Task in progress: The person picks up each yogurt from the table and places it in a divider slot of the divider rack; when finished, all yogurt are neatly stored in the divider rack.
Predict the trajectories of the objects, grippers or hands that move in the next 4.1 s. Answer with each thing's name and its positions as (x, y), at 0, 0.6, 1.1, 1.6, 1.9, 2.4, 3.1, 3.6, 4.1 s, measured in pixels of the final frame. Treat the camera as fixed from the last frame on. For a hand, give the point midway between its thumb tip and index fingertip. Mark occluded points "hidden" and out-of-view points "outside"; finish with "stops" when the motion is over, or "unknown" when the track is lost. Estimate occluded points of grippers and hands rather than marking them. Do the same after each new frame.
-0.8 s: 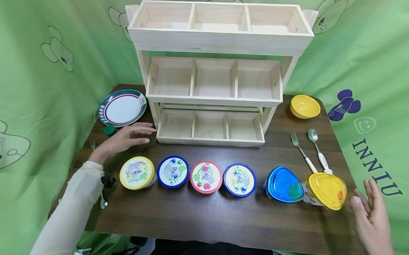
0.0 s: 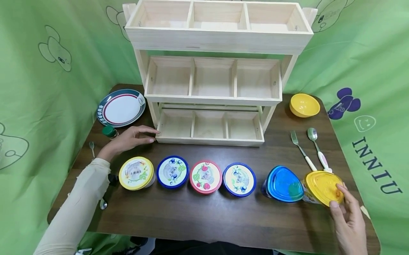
yogurt cup with yellow triangular lid: (323, 188) (322, 189) (324, 189) (345, 171) (351, 151) (329, 134) (284, 119) (270, 105) (267, 79)
right hand: (341, 194) (332, 194) (334, 195) (356, 178) (361, 157) (338, 143) (294, 133) (281, 116) (276, 89)

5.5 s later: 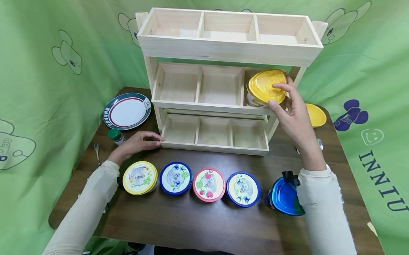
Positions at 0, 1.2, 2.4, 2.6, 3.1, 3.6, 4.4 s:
yogurt cup with blue triangular lid: (285, 197) (285, 197) (285, 197) (288, 196) (288, 197) (305, 186) (323, 147)
right hand: (275, 92) (349, 134) (306, 199) (304, 201) (301, 201) (322, 193) (341, 156)

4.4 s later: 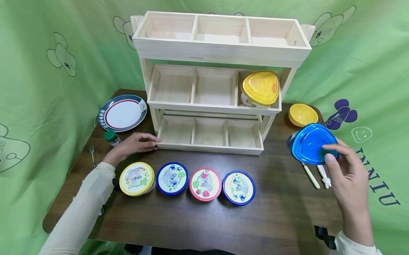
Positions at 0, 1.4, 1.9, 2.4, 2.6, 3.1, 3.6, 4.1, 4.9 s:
yogurt cup with blue triangular lid: (313, 145) (243, 120) (228, 100) (223, 88) (219, 88) (216, 86) (212, 85) stops
right hand: (331, 153) (259, 126) (244, 105) (235, 93) (231, 92) (225, 89) (221, 85) (229, 84) (296, 117)

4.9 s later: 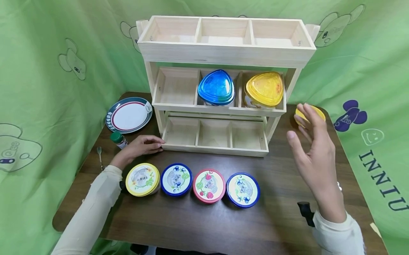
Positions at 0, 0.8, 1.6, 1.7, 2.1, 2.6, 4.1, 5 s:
round blue-rimmed blueberry yogurt cup: (243, 190) (243, 190) (243, 189) (243, 189) (249, 189) (269, 177) (247, 141) (218, 133)
right hand: (301, 118) (304, 166) (252, 190) (252, 190) (258, 190) (280, 181) (260, 142) (229, 133)

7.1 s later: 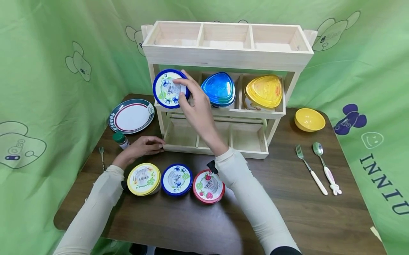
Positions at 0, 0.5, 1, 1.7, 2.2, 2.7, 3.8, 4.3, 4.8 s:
round red-rimmed strawberry yogurt cup: (209, 186) (209, 186) (209, 186) (209, 186) (209, 186) (209, 186) (208, 191) (233, 189) (259, 178)
right hand: (178, 85) (176, 82) (175, 87) (207, 115) (248, 134) (238, 169) (216, 189) (242, 187) (271, 178)

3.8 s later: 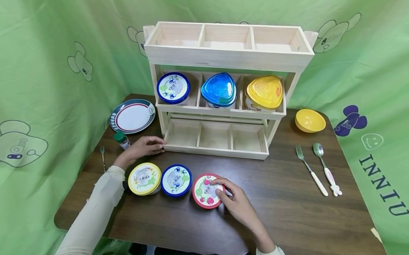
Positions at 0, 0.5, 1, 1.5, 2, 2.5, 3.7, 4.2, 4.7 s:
round red-rimmed strawberry yogurt cup: (208, 191) (234, 189) (260, 178) (263, 163) (251, 153) (249, 144) (251, 135) (247, 135) (247, 135)
right hand: (217, 189) (242, 187) (271, 178) (275, 163) (262, 153) (261, 144) (261, 136) (266, 137) (281, 157)

